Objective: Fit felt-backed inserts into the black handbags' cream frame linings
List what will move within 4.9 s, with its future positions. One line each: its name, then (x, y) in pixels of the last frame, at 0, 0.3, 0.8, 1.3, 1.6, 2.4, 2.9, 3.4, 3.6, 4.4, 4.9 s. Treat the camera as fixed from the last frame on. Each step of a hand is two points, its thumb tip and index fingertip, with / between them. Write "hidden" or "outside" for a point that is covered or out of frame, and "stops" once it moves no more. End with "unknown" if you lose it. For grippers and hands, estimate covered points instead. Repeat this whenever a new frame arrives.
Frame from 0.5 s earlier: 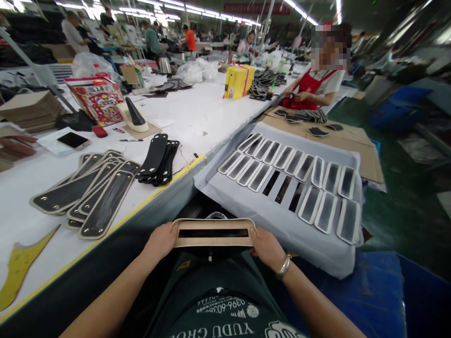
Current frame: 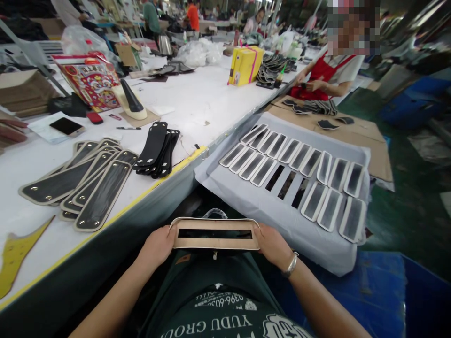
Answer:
left hand: (175, 226)/(174, 239) (177, 227)/(175, 237) (178, 230)/(175, 239) (179, 233)/(179, 219) (181, 236)/(180, 218) (179, 221)/(184, 219) (173, 221)/(178, 227) (175, 222)/(178, 229) (180, 221)/(184, 223) stops
right hand: (256, 230)/(251, 233) (256, 233)/(251, 236) (257, 230)/(254, 240) (257, 230)/(254, 241) (253, 231)/(252, 241) (254, 229)/(250, 229) (251, 220)/(246, 225) (251, 219)/(247, 225) (251, 218)/(247, 225) (252, 220)/(254, 232) (250, 218)/(254, 234)

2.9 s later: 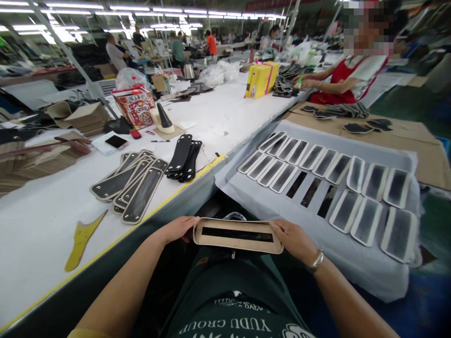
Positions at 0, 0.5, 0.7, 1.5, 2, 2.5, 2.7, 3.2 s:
right hand: (272, 222)/(267, 228) (272, 221)/(268, 228) (272, 221)/(267, 228) (273, 223)/(275, 235) (271, 220)/(275, 237) (283, 224)/(279, 237) (275, 238)/(282, 249) (276, 240)/(286, 250)

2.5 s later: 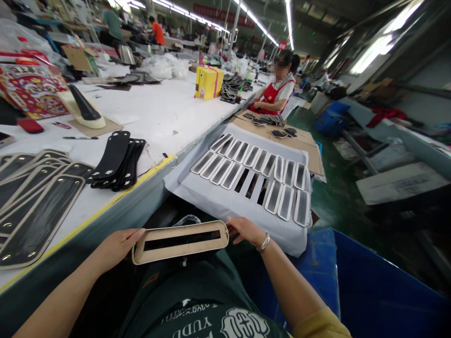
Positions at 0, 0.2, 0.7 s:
right hand: (227, 218)/(224, 231) (221, 232)/(227, 240) (222, 234)/(230, 241)

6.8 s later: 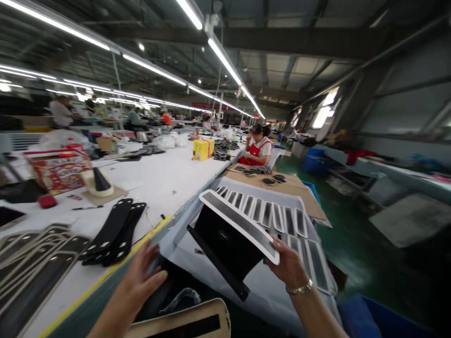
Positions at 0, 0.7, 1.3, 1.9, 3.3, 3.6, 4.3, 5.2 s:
black handbag with cream frame: (182, 325) (182, 325) (182, 325) (182, 325) outside outside outside outside
white-edged felt-backed insert with black lining: (236, 230) (173, 256) (170, 257) (183, 271) (160, 320) (158, 324) outside outside
left hand: (169, 253)/(167, 236) (153, 247)/(156, 239) (164, 268)/(162, 253) (132, 314)/(134, 310) outside/(142, 328) unknown
right hand: (271, 244)/(267, 237) (264, 251)/(227, 243) (187, 303)/(183, 246) (195, 303)/(189, 262) outside/(180, 293) unknown

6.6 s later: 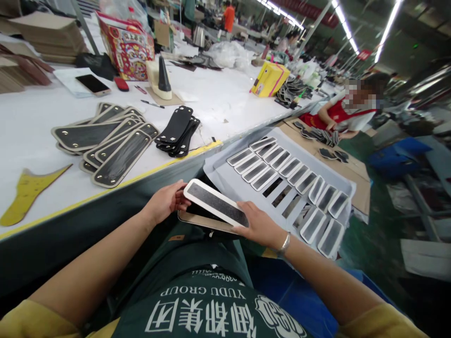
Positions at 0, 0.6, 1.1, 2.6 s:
white-edged felt-backed insert with black lining: (216, 204) (216, 203) (218, 213) (217, 214)
left hand: (184, 182)/(192, 187) (183, 185)/(190, 193) (191, 204)/(192, 202) (188, 205)/(185, 198)
right hand: (234, 228)/(236, 205) (235, 224)/(234, 203) (240, 236)/(236, 211) (239, 230)/(231, 209)

